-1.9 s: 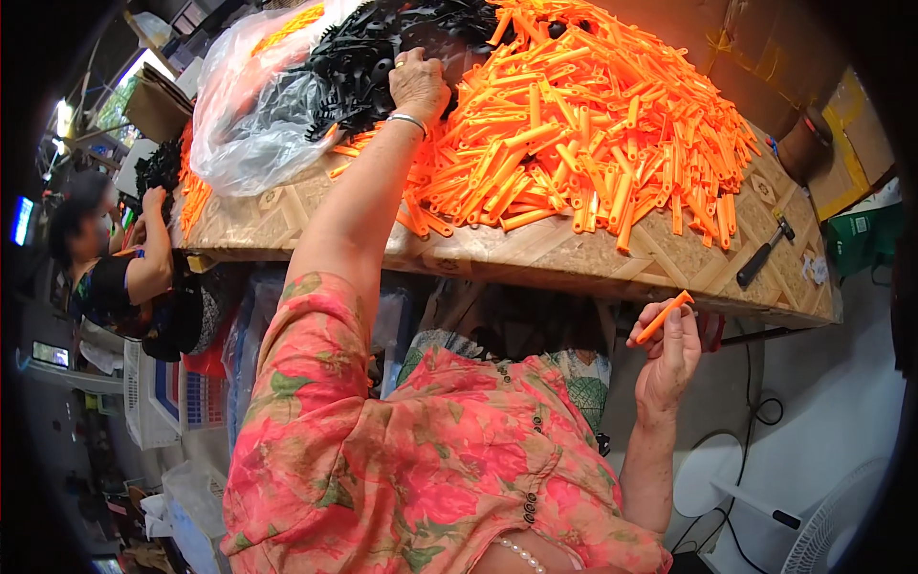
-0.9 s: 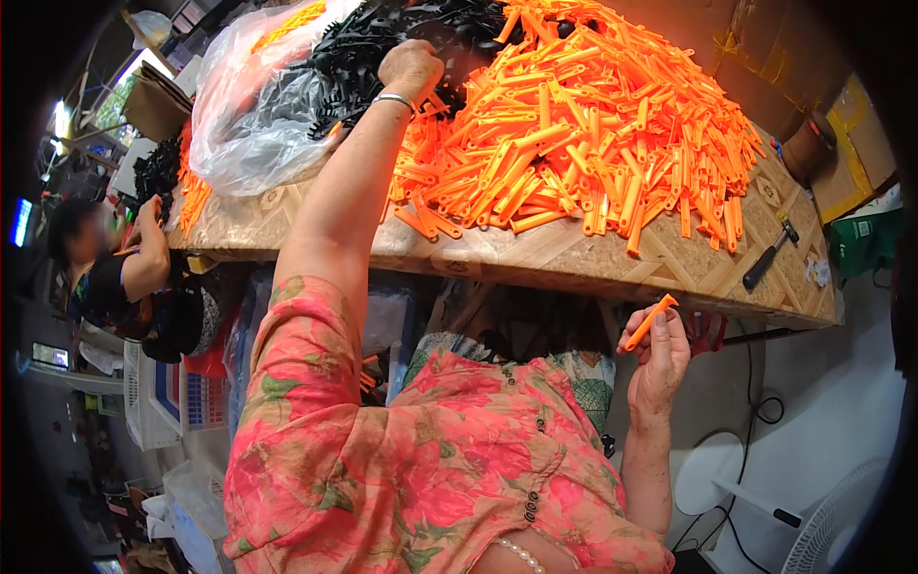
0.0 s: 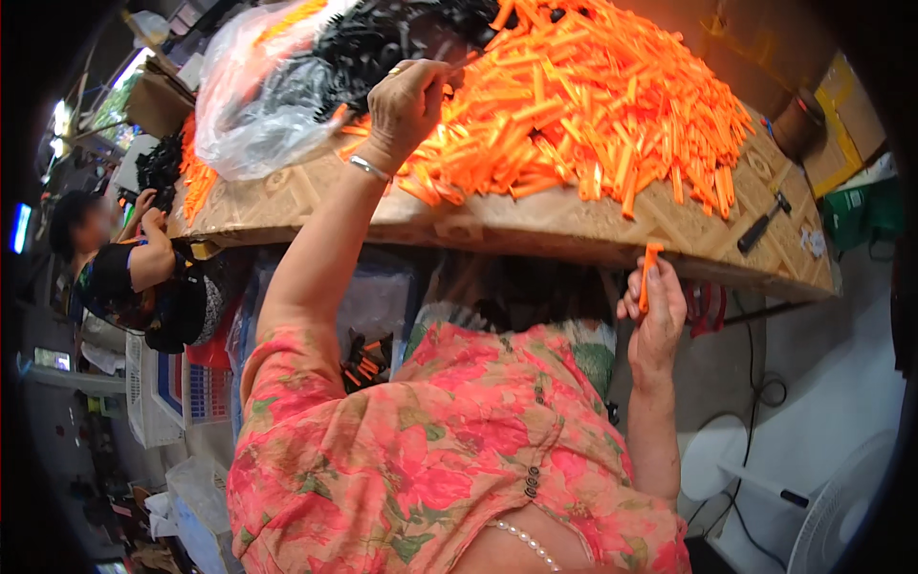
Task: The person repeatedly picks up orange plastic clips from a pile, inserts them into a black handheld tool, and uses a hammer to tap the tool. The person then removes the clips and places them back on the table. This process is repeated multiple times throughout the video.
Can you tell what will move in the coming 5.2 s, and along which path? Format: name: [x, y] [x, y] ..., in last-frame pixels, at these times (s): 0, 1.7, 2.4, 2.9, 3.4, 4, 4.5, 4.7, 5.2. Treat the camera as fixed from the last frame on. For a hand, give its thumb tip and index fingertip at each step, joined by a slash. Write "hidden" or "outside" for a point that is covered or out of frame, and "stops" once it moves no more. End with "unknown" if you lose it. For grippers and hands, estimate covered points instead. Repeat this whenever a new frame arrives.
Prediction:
orange plastic handle half: [647, 277] [593, 279] [603, 287] [600, 289] [602, 291] [605, 292] [618, 305] [623, 312] [602, 306]
black plastic pasta spoon head: [442, 75] [534, 234] [537, 236] [536, 238] [538, 240] [540, 240] [545, 250] [548, 252] [554, 254]
left hand: [438, 73]/[442, 76] [572, 258]/[583, 244] [576, 264]/[586, 255] [576, 269]/[586, 261] [577, 271]/[586, 264] [581, 277]/[591, 264] [593, 298]/[598, 275] [594, 304]/[599, 283] [590, 310]/[597, 295]
right hand: [653, 266]/[640, 259] [599, 286]/[597, 263] [598, 294]/[602, 267] [598, 295]/[599, 271] [598, 297]/[601, 274] [602, 294]/[603, 272] [603, 298]/[607, 280] [603, 302]/[608, 293] [596, 306]/[602, 313]

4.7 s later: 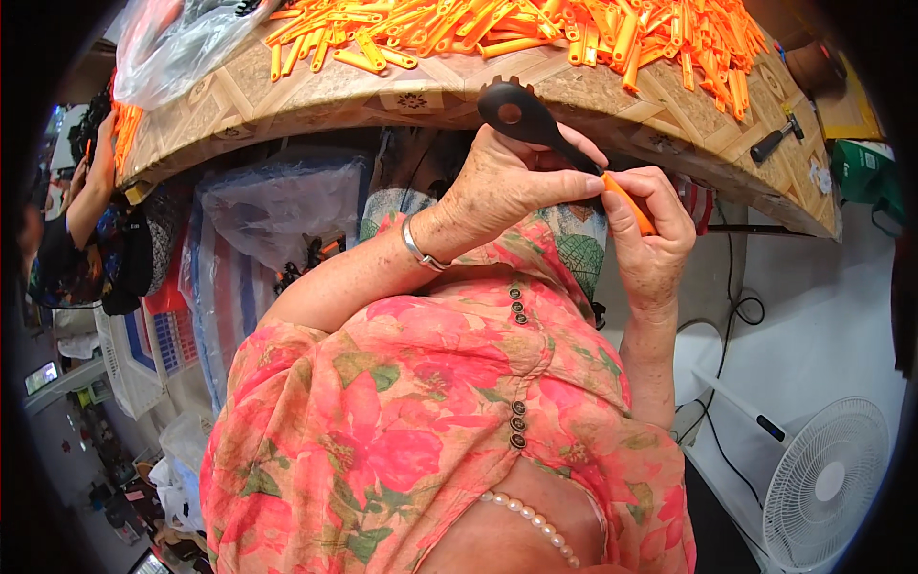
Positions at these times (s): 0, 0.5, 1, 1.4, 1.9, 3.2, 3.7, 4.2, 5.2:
orange plastic handle half: [628, 204] [599, 193] [587, 181] [600, 175] [605, 181] [530, 74] [538, 70] stops
black plastic pasta spoon head: [532, 121] [540, 125] [540, 110] [519, 134] [506, 211] [497, 148] [501, 148] [500, 152] [501, 156]
left hand: [594, 190]/[600, 164] [587, 197]/[595, 179] [573, 180]/[581, 162] [574, 169]/[591, 129] [536, 176]/[585, 189] [507, 118]/[526, 98] [515, 116]/[533, 100] stops
right hand: [603, 189]/[609, 177] [592, 192]/[599, 202] [578, 188]/[583, 198] [595, 173]/[602, 165] [603, 180]/[597, 153] [612, 22]/[605, 10] [675, 46]/[681, 29] [638, 69]/[637, 50] [626, 60]/[618, 40]

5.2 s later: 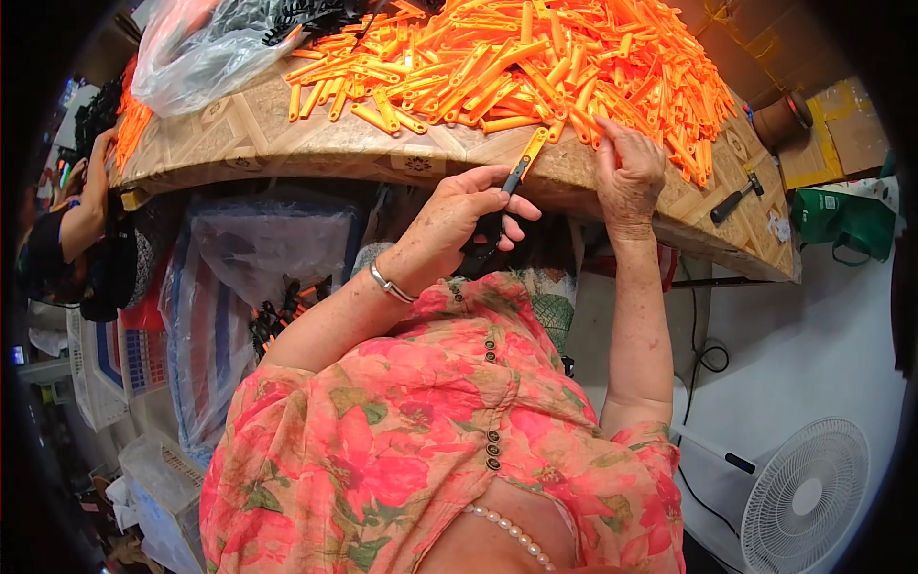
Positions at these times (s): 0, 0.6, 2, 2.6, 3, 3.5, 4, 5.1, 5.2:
orange plastic handle half: [532, 148] [533, 151] [561, 231] [546, 251] [554, 244] [542, 249] [541, 186] [521, 146] [523, 146]
black plastic pasta spoon head: [492, 222] [489, 223] [495, 260] [521, 247] [509, 243] [494, 239] [477, 235] [485, 217] [485, 217]
orange plastic handle half: [592, 123] [680, 178] [563, 228] [548, 248] [555, 240] [542, 246] [541, 185] [521, 145] [523, 145]
small black-handled hammer: [734, 199] [734, 199] [734, 199] [734, 199] [734, 199] [734, 199] [734, 199] [670, 195] [593, 202]
left hand: [508, 190]/[523, 176] [507, 193]/[523, 177] [523, 246]/[550, 239] [523, 255]/[533, 237] [523, 246]/[522, 232] [519, 248]/[514, 241] [501, 207]/[524, 192] [498, 192]/[512, 187] [498, 191]/[512, 188]
right hand: [606, 139]/[601, 120] [683, 173]/[685, 158] [564, 240]/[560, 218] [556, 257]/[557, 237] [545, 248]/[552, 239] [536, 249]/[546, 248] [561, 192]/[550, 171] [670, 242]/[671, 205] [603, 257]/[606, 209]

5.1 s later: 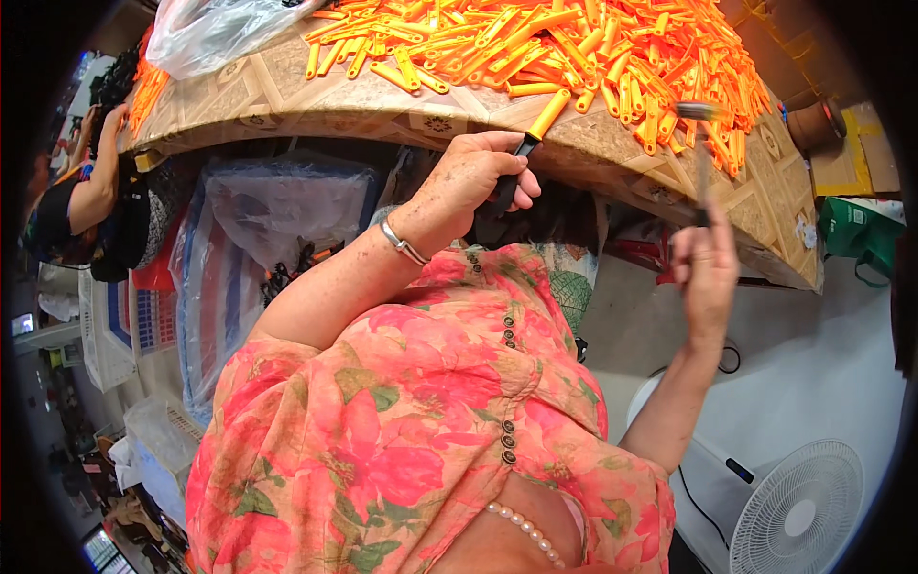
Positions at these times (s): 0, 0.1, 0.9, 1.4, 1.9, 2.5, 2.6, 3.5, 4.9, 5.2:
orange plastic handle half: [549, 113] [551, 114] [547, 108] [546, 110] [545, 111] [574, 126] [590, 152] [429, 190] hidden hidden
black plastic pasta spoon head: [506, 184] [506, 183] [502, 176] [502, 178] [502, 181] [496, 206] [507, 217] hidden hidden hidden
orange plastic handle half: [549, 112] [551, 112] [547, 107] [546, 108] [545, 109] [574, 124] [590, 151] [429, 188] hidden hidden
small black-handled hammer: [703, 179] [621, 176] [602, 158] [583, 181] [640, 159] [754, 173] [755, 189] stops
right hand: [698, 230]/[702, 192] [627, 237]/[634, 187] [609, 216]/[611, 162] [602, 233]/[600, 180] [641, 216]/[652, 167] [717, 169]/[737, 154] [646, 167]/[638, 152] [534, 200]/[544, 161] [562, 223]/[557, 208] [563, 226]/[558, 213]

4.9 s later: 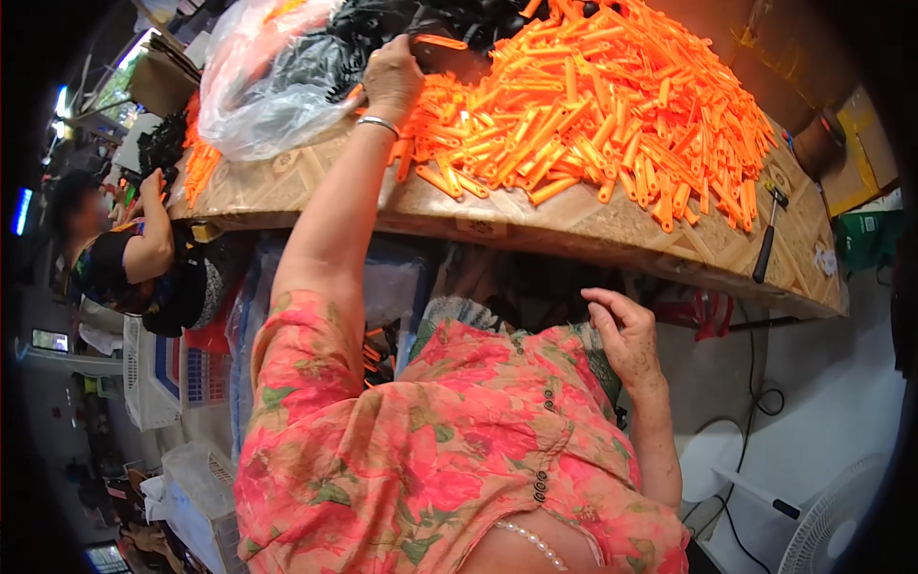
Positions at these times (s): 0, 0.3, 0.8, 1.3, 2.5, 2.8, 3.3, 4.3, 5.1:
black plastic pasta spoon head: hidden [402, 44] [543, 148] [577, 240] [551, 256] [556, 264] [588, 292] [594, 298] [573, 311]
orange plastic handle half: hidden hidden hidden hidden [703, 151] [683, 203] [637, 291] [629, 314] [617, 316]
left hand: [411, 54]/[406, 45] [384, 48]/[386, 33] [551, 164]/[549, 156] [581, 241]/[601, 232] [563, 236]/[582, 232] [571, 249]/[584, 247] [586, 302]/[603, 291] [583, 294]/[587, 292] [582, 326]/[583, 304]
right hand: [594, 306]/[589, 293] [595, 309]/[590, 297] [598, 276]/[593, 257] [630, 283]/[617, 279] [688, 173]/[692, 164] [678, 211]/[674, 195] [634, 289]/[631, 278] [621, 314]/[626, 298] [611, 317]/[609, 302]

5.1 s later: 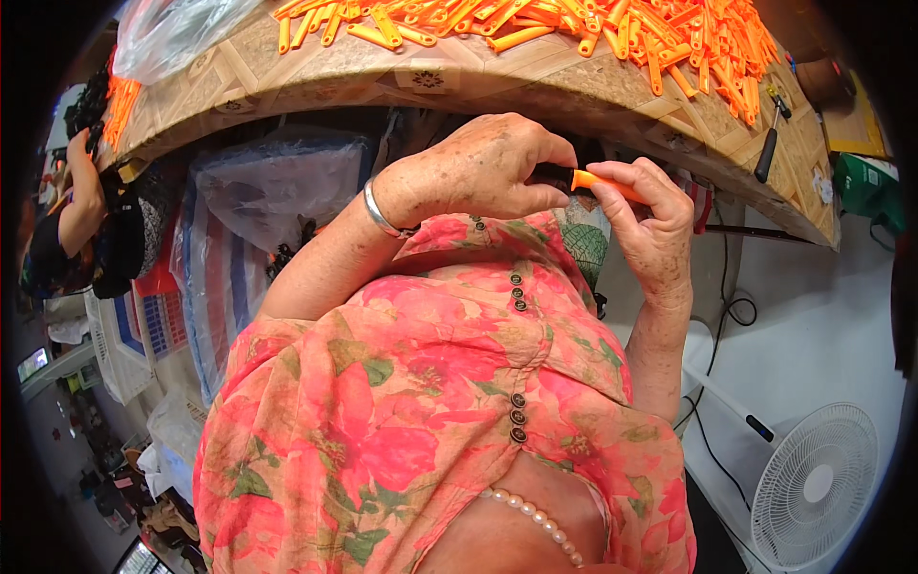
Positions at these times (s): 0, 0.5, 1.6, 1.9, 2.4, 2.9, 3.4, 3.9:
black plastic pasta spoon head: [549, 177] [556, 173] hidden hidden [509, 192] [540, 173] [525, 174] [520, 158]
orange plastic handle half: [605, 185] [603, 189] [580, 204] [570, 189] [591, 174] [588, 163] [602, 129] [599, 102]
left hand: [562, 195]/[561, 169] [559, 193]/[556, 172] [538, 196]/[538, 187] [540, 193]/[540, 179] [544, 179]/[579, 175] [547, 183]/[571, 164] [556, 160]/[586, 149] [546, 131]/[574, 129]
right hand: [597, 186]/[595, 167] [588, 189]/[587, 178] [571, 199]/[580, 202] [570, 193]/[577, 186] [609, 174]/[596, 149] [593, 163]/[593, 151] [601, 142]/[596, 112] [627, 127]/[636, 88]

